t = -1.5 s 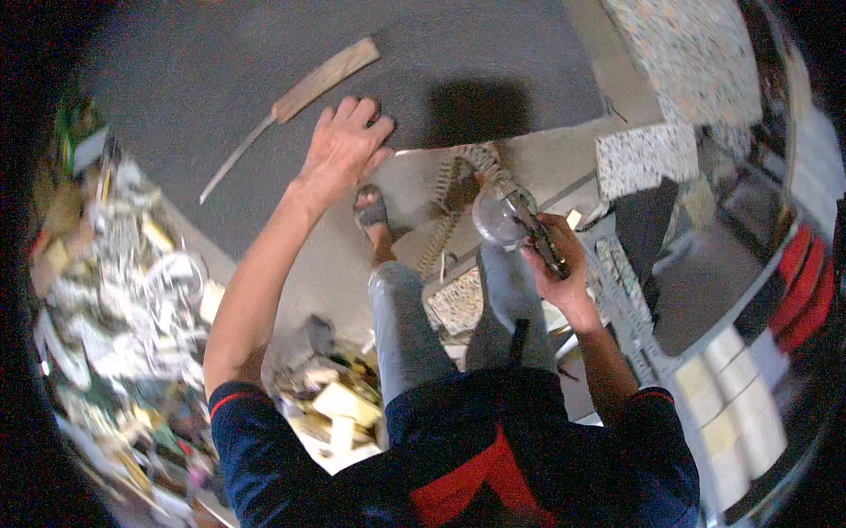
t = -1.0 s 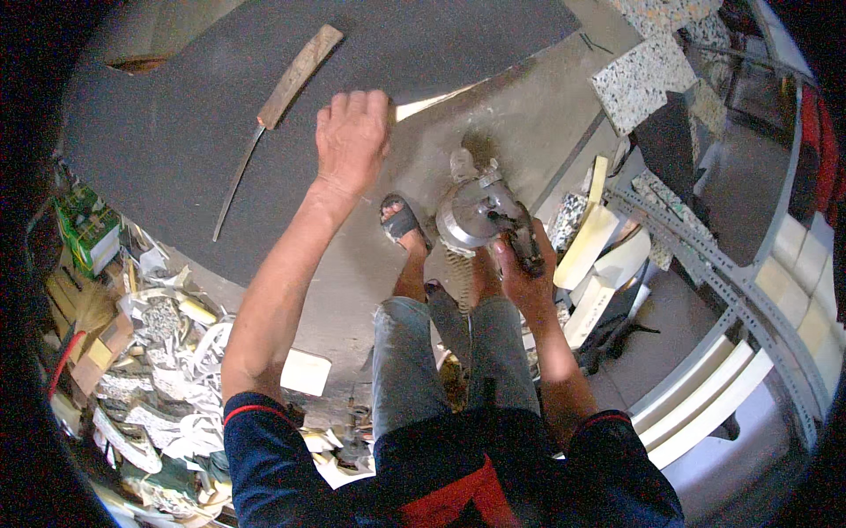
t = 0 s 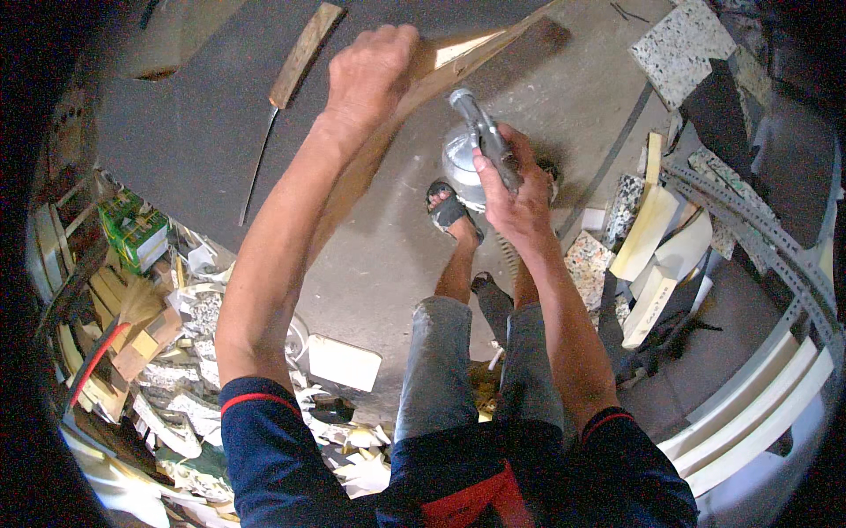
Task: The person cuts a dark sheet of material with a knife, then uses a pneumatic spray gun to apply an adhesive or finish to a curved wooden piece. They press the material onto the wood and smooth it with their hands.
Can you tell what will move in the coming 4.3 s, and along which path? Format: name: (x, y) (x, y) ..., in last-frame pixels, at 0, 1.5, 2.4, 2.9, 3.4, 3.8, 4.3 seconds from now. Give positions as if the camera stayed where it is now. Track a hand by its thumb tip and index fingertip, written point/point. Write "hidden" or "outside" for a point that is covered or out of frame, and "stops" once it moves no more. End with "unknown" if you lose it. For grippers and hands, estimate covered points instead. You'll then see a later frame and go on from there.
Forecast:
metal pneumatic spray gun: (476, 156) (456, 158) (594, 104) (587, 124) stops
dark grey sheet of material: (258, 86) (220, 115) (381, 7) (379, 23) (385, 33) (381, 45) (380, 49)
left hand: (396, 69)/(405, 42) (408, 44)/(400, 37) (405, 73)/(408, 51) (414, 75)/(408, 35) (414, 74)/(424, 42) (422, 77)/(429, 48) (425, 79)/(429, 51)
right hand: (478, 159)/(492, 129) (453, 159)/(460, 126) (598, 114)/(604, 118) (595, 143)/(604, 142) (487, 41)/outside (508, 61)/(431, 7) (511, 60)/(434, 19)

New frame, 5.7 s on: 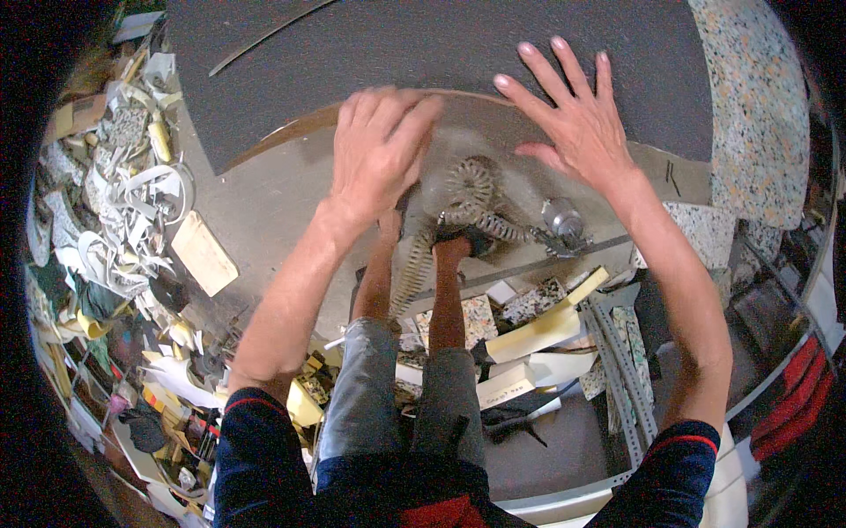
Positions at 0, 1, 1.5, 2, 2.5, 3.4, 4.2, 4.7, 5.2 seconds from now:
metal pneumatic spray gun: (563, 224) (563, 224) (563, 224) (563, 224) (563, 224) (558, 224) (303, 193) (292, 197) (297, 204)
dark grey sheet of material: (436, 46) (384, 56) (368, 52) (378, 45) (409, 33) (273, 78) (353, 77) (341, 79) (347, 70)
left hand: (418, 129)/(433, 104) (284, 135)/(277, 118) (281, 125)/(276, 123) (282, 130)/(272, 113) (259, 123)/(255, 115) (244, 114)/(238, 113) (267, 96)/(265, 95) (272, 101)/(274, 94) (271, 109)/(274, 103)
right hand: (528, 148)/(498, 80) (347, 128)/(342, 88) (314, 116)/(301, 96) (286, 120)/(292, 111) (277, 150)/(288, 139) (552, 241)/(555, 237) (310, 212)/(326, 192) (296, 213)/(315, 193) (299, 228)/(317, 197)

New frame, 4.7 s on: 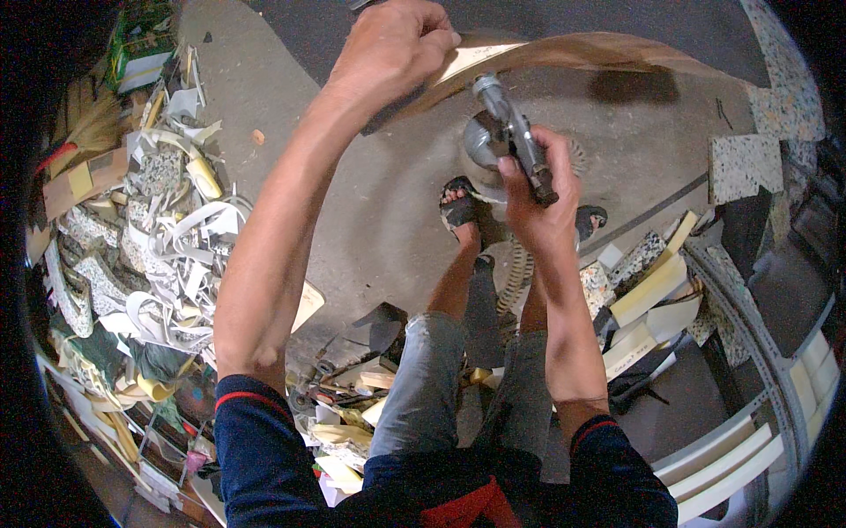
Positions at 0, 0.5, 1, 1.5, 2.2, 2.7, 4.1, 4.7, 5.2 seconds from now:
metal pneumatic spray gun: (502, 139) (506, 148) (617, 156) (646, 174) stops
dark grey sheet of material: (542, 16) (529, 12) outside (390, 25) (527, 13) (552, 13) (515, 23) outside outside
left hand: (452, 36)/(439, 35) (450, 45)/(439, 46) (435, 73)/(439, 54) (442, 69)/(443, 57) (456, 68)/(454, 56) (452, 83)/(462, 63) (368, 123)/(360, 104) (388, 53)/(350, 28) outside
right hand: (503, 160)/(524, 134) (509, 177)/(523, 141) (631, 168)/(629, 170) (648, 192)/(648, 196) (522, 70)/outside (539, 87)/(450, 26) (508, 114)/(437, 44) (470, 127)/(475, 42) (671, 36)/(699, 16)

